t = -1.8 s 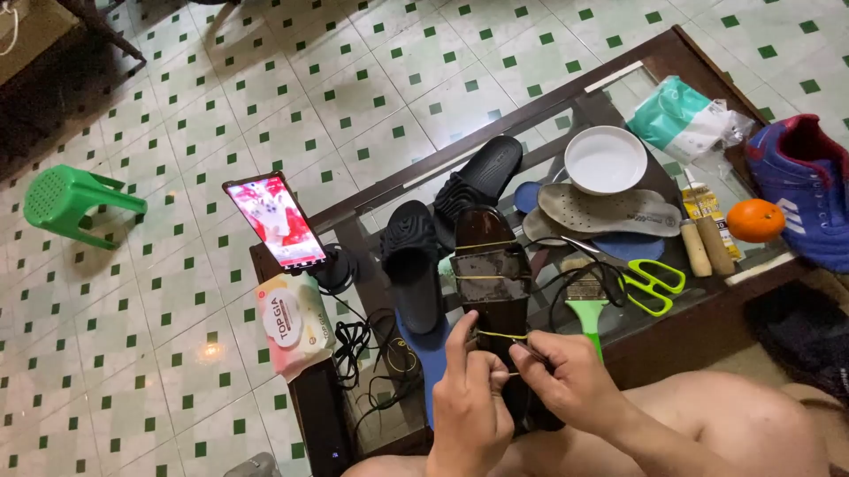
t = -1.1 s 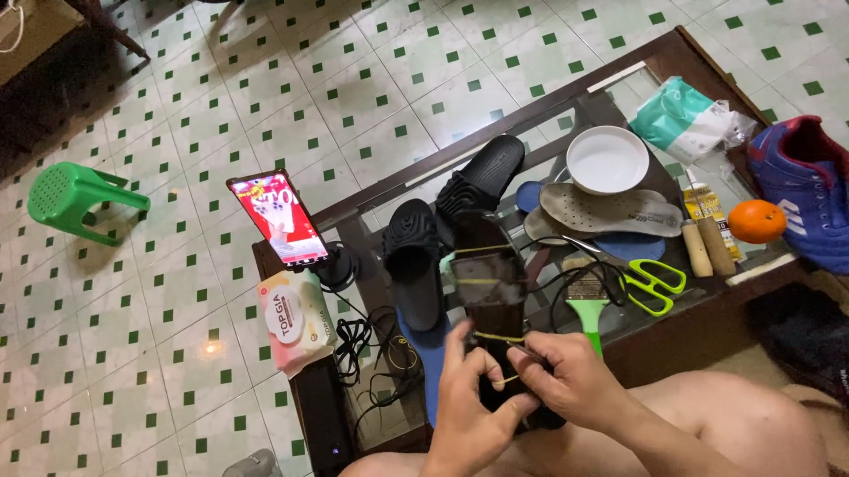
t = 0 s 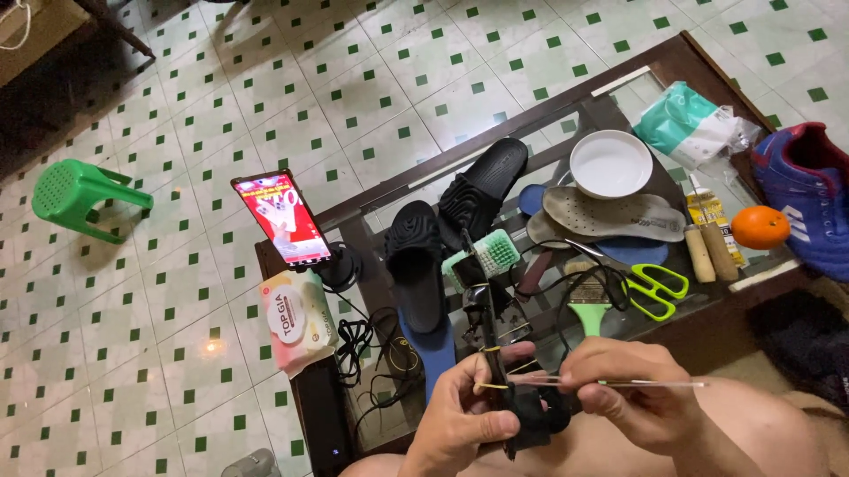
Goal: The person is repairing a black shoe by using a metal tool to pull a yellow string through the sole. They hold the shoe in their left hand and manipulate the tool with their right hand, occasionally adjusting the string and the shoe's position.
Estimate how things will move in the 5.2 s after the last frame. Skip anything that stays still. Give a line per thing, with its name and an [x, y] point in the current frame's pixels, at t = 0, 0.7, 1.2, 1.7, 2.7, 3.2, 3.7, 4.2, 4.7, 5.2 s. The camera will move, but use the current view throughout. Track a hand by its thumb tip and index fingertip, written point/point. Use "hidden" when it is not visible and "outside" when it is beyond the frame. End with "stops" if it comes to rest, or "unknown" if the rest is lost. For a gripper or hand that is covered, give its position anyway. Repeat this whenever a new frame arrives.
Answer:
black heeled sandal with yellow bands: [494, 342] [471, 339] [461, 339] [461, 341] [455, 340] [448, 338] [441, 338] [437, 337] [441, 336] [444, 336]
metal tweezers: [608, 383] [594, 385] [585, 377] [578, 368] [574, 378] [585, 396] [582, 403] [571, 407] [574, 377] [579, 394]
left hand: [513, 425]/[479, 399] [505, 417]/[461, 395] [501, 416]/[459, 396] [503, 418]/[461, 397] [501, 412]/[462, 393] [500, 404]/[474, 349] [500, 392]/[461, 327] [499, 388]/[473, 346] [503, 394]/[464, 327] [507, 400]/[472, 342]
right hand: [581, 396]/[570, 387] [569, 389]/[553, 389] [571, 382]/[550, 384] [573, 369]/[550, 372] [566, 377]/[543, 379] [564, 397]/[544, 387] [571, 404]/[542, 394] [555, 404]/[531, 393] [575, 371]/[546, 371] [565, 390]/[540, 389]

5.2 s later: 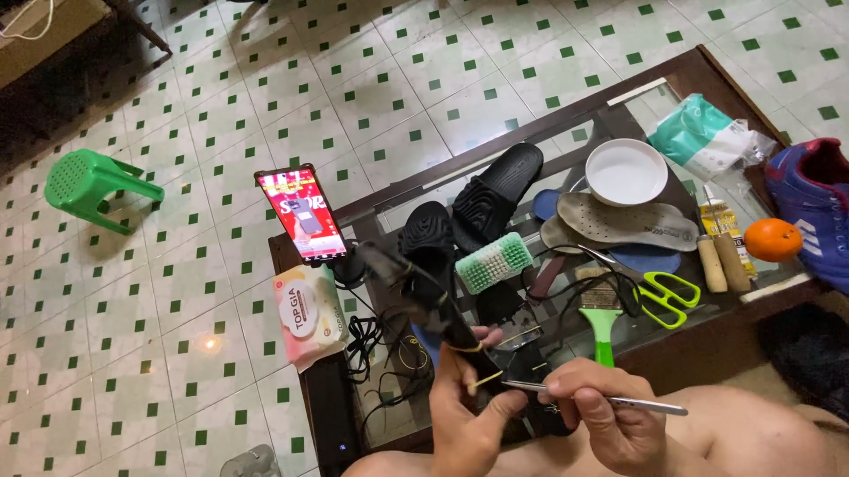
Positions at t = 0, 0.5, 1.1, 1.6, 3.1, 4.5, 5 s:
black heeled sandal with yellow bands: [459, 337] [494, 337] [518, 328] [526, 321] [465, 328] [495, 326] [536, 332]
metal tweezers: [594, 397] [556, 344] hidden hidden [590, 427] [625, 433] [585, 428]
left hand: [521, 402]/[487, 343] [542, 405]/[502, 390] [552, 421]/[535, 395] [547, 411]/[524, 403] [509, 417]/[478, 414] [525, 427]/[483, 408] [534, 437]/[495, 401]
right hand: [581, 393]/[555, 392] [538, 368]/[520, 348] [527, 380]/[506, 350] [522, 363]/[518, 334] [561, 438]/[540, 422] [588, 432]/[573, 430] [563, 426]/[556, 399]

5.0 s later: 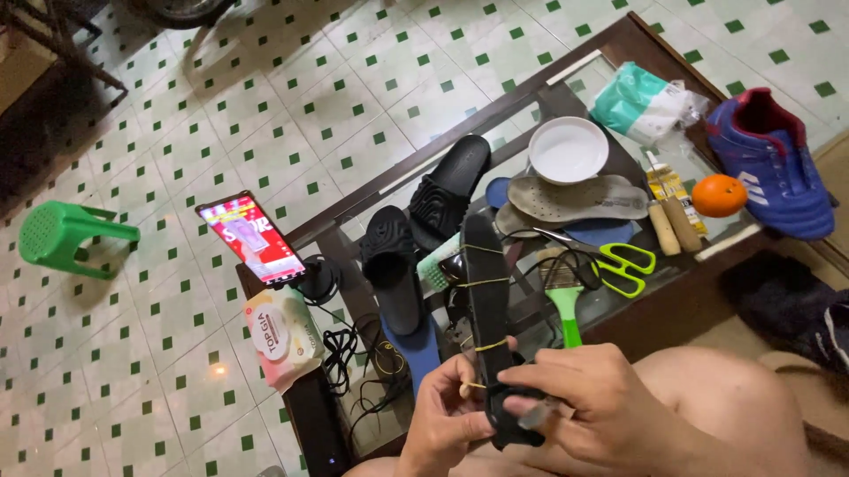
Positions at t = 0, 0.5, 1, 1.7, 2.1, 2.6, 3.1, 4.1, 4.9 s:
black heeled sandal with yellow bands: [488, 325] [465, 328] [470, 316] [449, 322] [487, 323] [494, 328] [495, 330] [490, 326] [425, 356]
metal tweezers: [535, 413] [519, 416] [508, 401] [493, 328] [515, 313] [525, 335] [529, 333] [526, 326] hidden
left hand: [495, 427]/[460, 396] [505, 406]/[477, 405] [497, 397]/[478, 403] [493, 401]/[464, 392] [514, 422]/[495, 406] [500, 417]/[482, 410] [492, 405]/[479, 411] [498, 405]/[479, 385] [405, 367]/[449, 337]
right hand: [514, 414]/[506, 388] [516, 392]/[507, 377] [502, 382]/[508, 372] [501, 387]/[484, 345] [504, 375]/[486, 346] [508, 378]/[493, 347] [505, 373]/[501, 352] [504, 365]/[495, 345] [531, 335]/[522, 350]

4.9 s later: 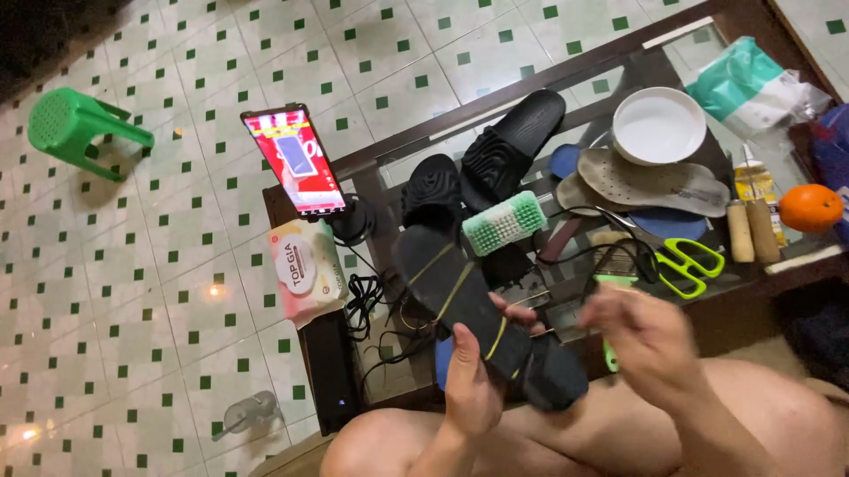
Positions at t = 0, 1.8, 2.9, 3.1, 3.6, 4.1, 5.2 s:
black heeled sandal with yellow bands: [478, 318] [435, 337] [431, 328] [436, 323] [442, 314] [458, 315] [455, 311]
metal tweezers: hidden [519, 401] [556, 399] [561, 380] [561, 351] [597, 366] [549, 385]
left hand: [456, 327]/[504, 303] [420, 355]/[455, 319] [416, 349]/[446, 307] [419, 341]/[454, 303] [434, 325]/[459, 295] [444, 311]/[428, 292] [468, 319]/[417, 290]
right hand: [593, 314]/[578, 329] [535, 434]/[538, 415] [564, 400]/[523, 389] [569, 377]/[537, 374] [585, 338]/[543, 342] [596, 365]/[558, 358] [575, 437]/[555, 398]

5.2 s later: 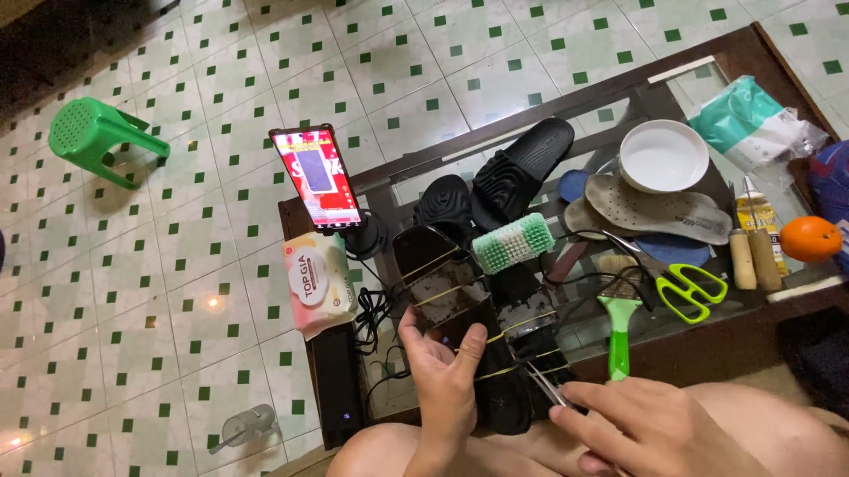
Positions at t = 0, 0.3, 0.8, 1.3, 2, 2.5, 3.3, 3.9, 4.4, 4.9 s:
metal tweezers: [557, 400] [547, 396] [539, 402] [573, 405] [561, 402] [583, 404] [584, 385] [565, 404] [598, 405] [586, 410]
left hand: [478, 333]/[426, 302] [483, 334]/[429, 300] [482, 337]/[430, 300] [485, 340]/[438, 300] [474, 335]/[433, 300] [464, 331]/[428, 300] stops
right hand: [582, 454]/[563, 414] [556, 446]/[548, 405] [554, 451]/[536, 409] [551, 415]/[553, 396] [574, 443]/[571, 417] [602, 428]/[559, 400] [628, 386]/[559, 375] [594, 432]/[542, 404] [584, 413]/[549, 395] [582, 418]/[537, 391]

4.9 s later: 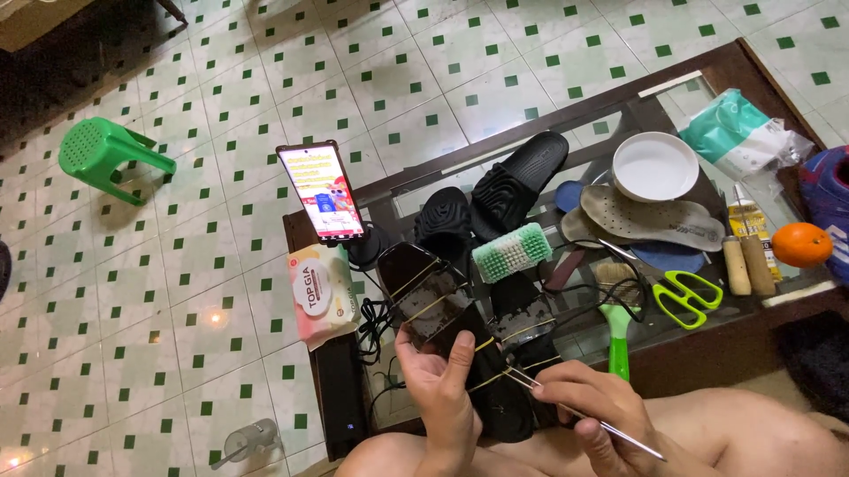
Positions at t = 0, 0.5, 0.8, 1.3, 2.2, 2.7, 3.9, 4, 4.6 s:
black heeled sandal with yellow bands: [455, 329] [458, 330] [469, 329] [477, 332] [453, 334] [452, 338] [487, 336] [492, 334] [463, 334]
metal tweezers: [585, 413] [578, 410] [558, 406] [594, 380] [581, 405] [578, 407] [610, 362] [627, 374] [602, 387]
left hand: [466, 339]/[426, 311] [473, 341]/[428, 312] [480, 345]/[435, 306] [490, 348]/[449, 307] [463, 337]/[419, 313] [464, 334]/[420, 308] [497, 345]/[455, 312] [501, 345]/[458, 308] [465, 333]/[433, 311]
right hand: [581, 421]/[537, 396] [559, 412]/[538, 399] [549, 426]/[543, 402] [577, 387]/[571, 368] [576, 410]/[542, 390] [586, 413]/[540, 393] [601, 383]/[597, 360] [606, 365]/[601, 351] [599, 392]/[566, 380]

